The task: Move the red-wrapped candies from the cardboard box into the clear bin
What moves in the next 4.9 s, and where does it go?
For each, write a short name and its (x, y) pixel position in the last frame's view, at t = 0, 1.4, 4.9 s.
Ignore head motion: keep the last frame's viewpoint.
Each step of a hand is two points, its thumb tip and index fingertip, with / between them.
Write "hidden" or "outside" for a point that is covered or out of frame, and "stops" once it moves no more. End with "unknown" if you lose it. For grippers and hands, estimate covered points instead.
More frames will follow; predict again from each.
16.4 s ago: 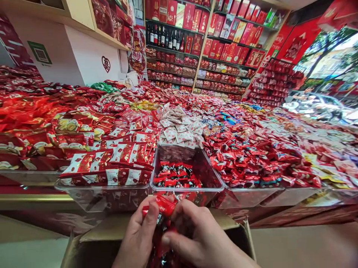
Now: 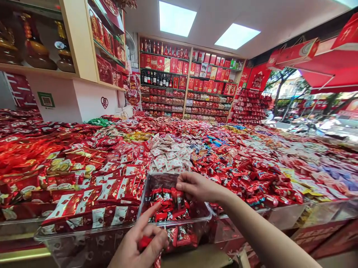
handful of red-wrapped candies: hidden (165, 198) outside
right hand: (176, 188)/(181, 193) (175, 191)/(167, 174) (158, 198)/(162, 196)

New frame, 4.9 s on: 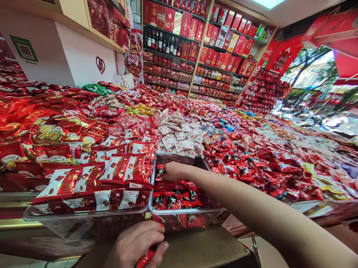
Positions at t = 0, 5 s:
right hand: (164, 178)/(168, 176) (187, 182)/(184, 179)

